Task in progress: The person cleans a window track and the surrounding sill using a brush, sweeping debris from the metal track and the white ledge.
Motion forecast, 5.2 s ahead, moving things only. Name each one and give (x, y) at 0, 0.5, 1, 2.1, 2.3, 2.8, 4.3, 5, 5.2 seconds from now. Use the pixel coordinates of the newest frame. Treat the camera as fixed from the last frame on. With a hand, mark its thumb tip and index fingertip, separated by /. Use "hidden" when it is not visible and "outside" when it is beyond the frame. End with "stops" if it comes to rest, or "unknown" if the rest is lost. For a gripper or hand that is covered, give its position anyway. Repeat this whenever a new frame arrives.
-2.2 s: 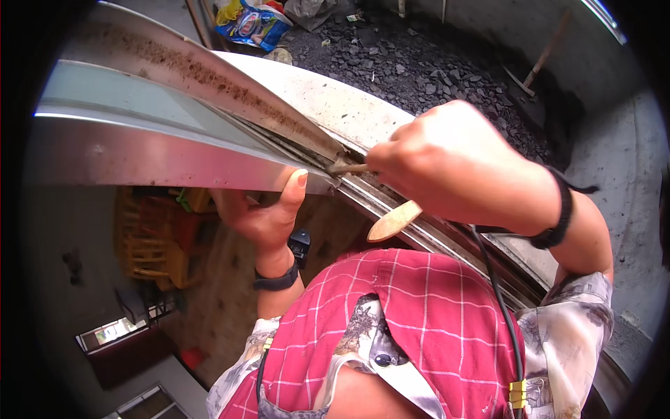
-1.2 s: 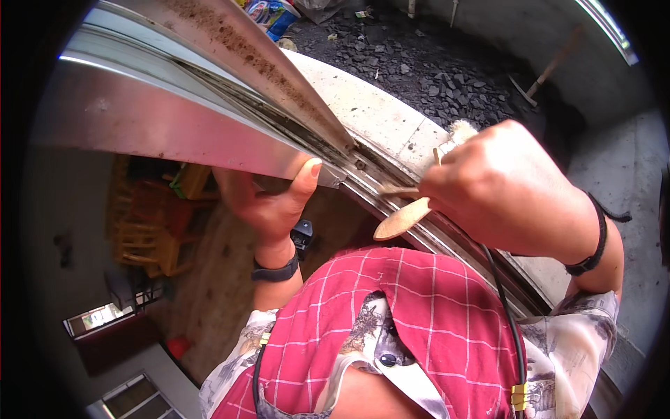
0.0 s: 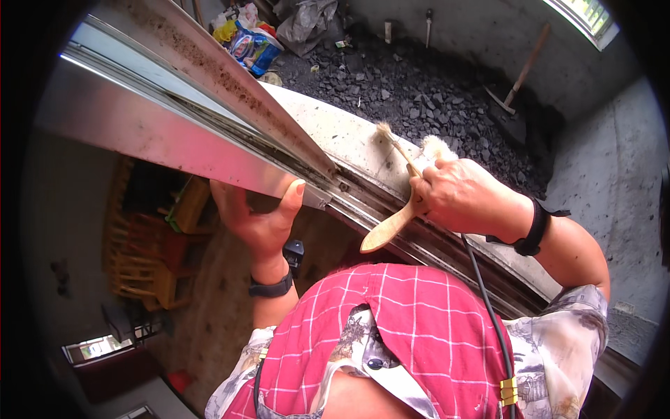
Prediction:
wide wooden-handled paintbrush: (415, 204) (410, 204) (448, 185) (397, 12) (314, 39) (266, 80) (349, 64) (357, 96) (376, 122)
narrow wooden-handled brush: (410, 166) (404, 165) (414, 146) (320, 242) (310, 247) (313, 261) (317, 258) (340, 243) (336, 243)
left hand: (301, 184)/(250, 153) (301, 185)/(250, 154) (258, 203)/(237, 202) (313, 250)/(319, 242) (308, 255)/(314, 243) (311, 271)/(313, 259) (315, 263)/(315, 255) (334, 251)/(336, 244) (333, 250)/(334, 244)
right hand: (431, 203)/(428, 188) (425, 209)/(425, 202) (451, 199)/(464, 184) outside (303, 23)/(309, 30) (258, 72)/(265, 76) (335, 55)/(342, 56) (355, 96)/(352, 90) (374, 115)/(373, 112)

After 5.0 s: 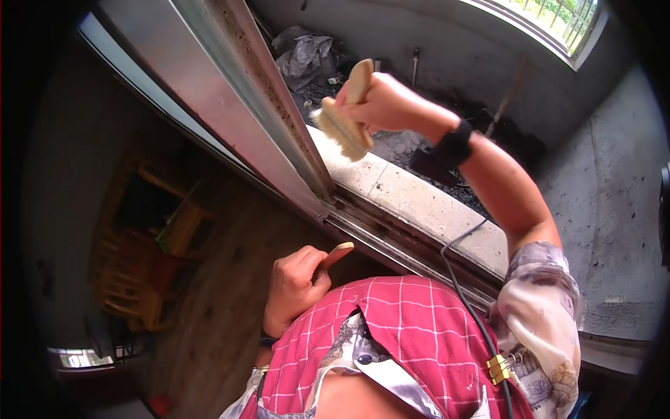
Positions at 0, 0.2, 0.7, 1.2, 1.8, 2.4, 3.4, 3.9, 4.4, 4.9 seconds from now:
wide wooden-handled paintbrush: (348, 113) (365, 141) (393, 157) (419, 171) (473, 193) (596, 234) (573, 251) (578, 260) (584, 243) (557, 208)
narrow wooden-handled brush: (327, 262) (322, 263) (347, 252) (367, 254) (386, 262) (370, 264) (377, 259) (367, 261) (373, 264) (375, 267)
left hand: (321, 270)/(323, 262) (319, 270)/(321, 263) (338, 260)/(342, 253) (358, 261)/(360, 254) (374, 266)/(377, 260) (359, 269)/(365, 264) (366, 264)/(371, 259) (357, 267)/(363, 262) (363, 269)/(368, 264) (364, 272)/(370, 266)
right hand: (346, 113)/(343, 107) (364, 134)/(362, 131) (395, 153)/(390, 149) (421, 168)/(416, 162) (481, 195)/(477, 187) (597, 223)/(598, 221) (571, 238)/(572, 237) (576, 248)/(578, 251) (580, 227)/(580, 226) (555, 195)/(552, 197)

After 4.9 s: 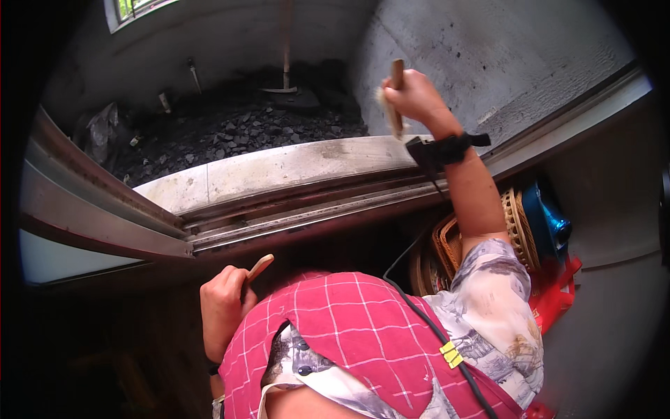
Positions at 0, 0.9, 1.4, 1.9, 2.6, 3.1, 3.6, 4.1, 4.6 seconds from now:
wide wooden-handled paintbrush: (394, 102) (320, 135) (359, 129) (300, 77) (237, 126) (193, 148) (160, 164) (125, 186) (69, 188)
narrow wooden-handled brush: (250, 277) (244, 279) (236, 287) (240, 282) (236, 291) (231, 291) (232, 290) (231, 304) (236, 315)
left hand: (245, 288)/(244, 280) (242, 291)/(240, 284) (236, 297)/(234, 290) (237, 294)/(235, 286) (236, 302)/(233, 293) (234, 302)/(231, 293) (236, 304)/(231, 295) (236, 316)/(229, 309) (243, 326)/(236, 320)
right hand: (385, 91)/(383, 95) (315, 131)/(316, 132) (365, 127)/(352, 123) (301, 79)/(298, 75) (238, 127)/(230, 122) (188, 144)/(180, 142) (148, 152)/(143, 151) (116, 180)/(112, 181) (62, 186)/(66, 185)

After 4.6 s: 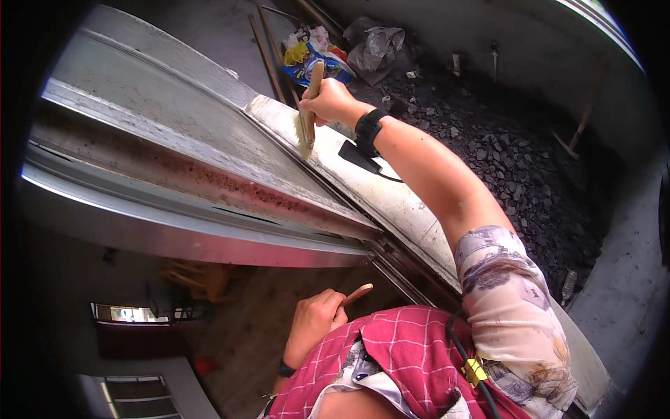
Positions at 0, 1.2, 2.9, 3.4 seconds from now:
wide wooden-handled paintbrush: (309, 111) (360, 153) (450, 228) (465, 227)
narrow wooden-handled brush: (345, 301) (338, 307) (370, 280) (393, 277)
left hand: (340, 309)/(341, 303) (333, 315)/(333, 308) (360, 286)/(363, 280) (382, 281)/(386, 277)
right hand: (302, 106)/(307, 105) (340, 141)/(345, 139) (436, 227)/(436, 220) (461, 236)/(460, 227)

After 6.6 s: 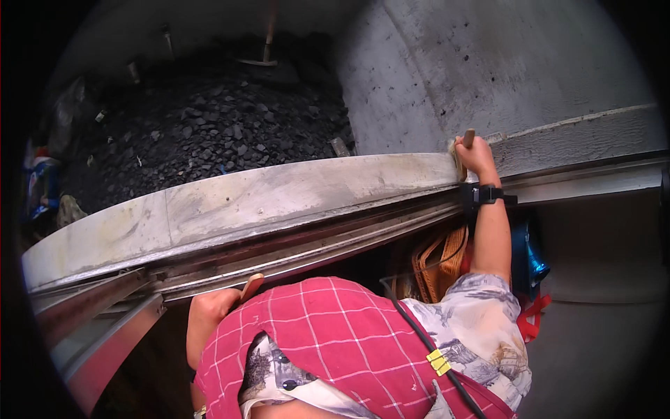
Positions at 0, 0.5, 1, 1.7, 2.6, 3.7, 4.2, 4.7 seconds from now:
wide wooden-handled paintbrush: (461, 156) (436, 158) (433, 143) (409, 156) (439, 147) (325, 117) (365, 162) (215, 122)
left hand: (246, 298)/(244, 292) (243, 305)/(242, 298) (242, 303)/(241, 295) (242, 302)/(240, 295) (237, 304)/(238, 297) (253, 310)/(242, 308) (252, 312)/(242, 305) (249, 307)/(241, 299)
right hand: (454, 143)/(456, 143) (427, 141)/(429, 143) (423, 129)/(425, 132) (401, 145)/(401, 141) (441, 135)/(440, 126) (293, 77)/(294, 83) (362, 193)/(349, 178) (220, 147)/(202, 133)

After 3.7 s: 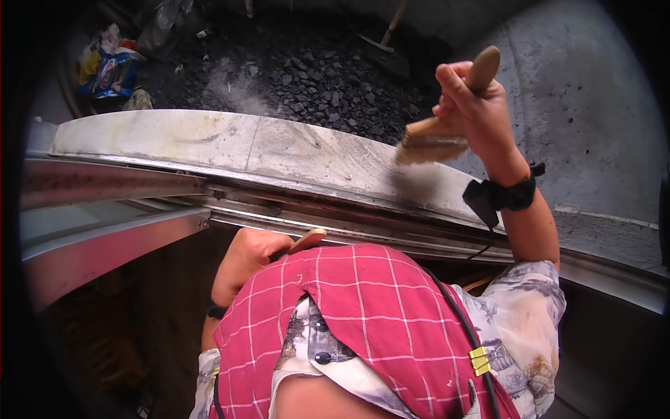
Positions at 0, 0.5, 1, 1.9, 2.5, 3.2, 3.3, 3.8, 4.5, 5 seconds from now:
wide wooden-handled paintbrush: (450, 118) (462, 175) (344, 75) (264, 39) (187, 58) (138, 109) (139, 126) (130, 64) (129, 120) (313, 118)
narrow wooden-handled brush: (296, 246) (298, 245) (299, 242) (302, 239) (298, 243) (315, 251) (317, 251) (343, 245) (315, 246) (298, 233)
left hand: (298, 263)/(288, 257) (296, 265)/(289, 254) (295, 259)/(291, 248) (297, 257)/(290, 243) (301, 259)/(292, 248) (315, 273)/(304, 262) (315, 276)/(305, 265) (325, 273)/(312, 269) (314, 267)/(304, 259) (297, 247)/(292, 238)
right hand: (436, 69)/(433, 76) (448, 201)/(443, 182) (340, 100)/(327, 80) (261, 59)/(250, 45) (176, 87)/(180, 67) (130, 128)/(140, 108) (134, 151)/(144, 125) (124, 76)/(128, 72) (116, 137)/(130, 118) (296, 143)/(293, 134)

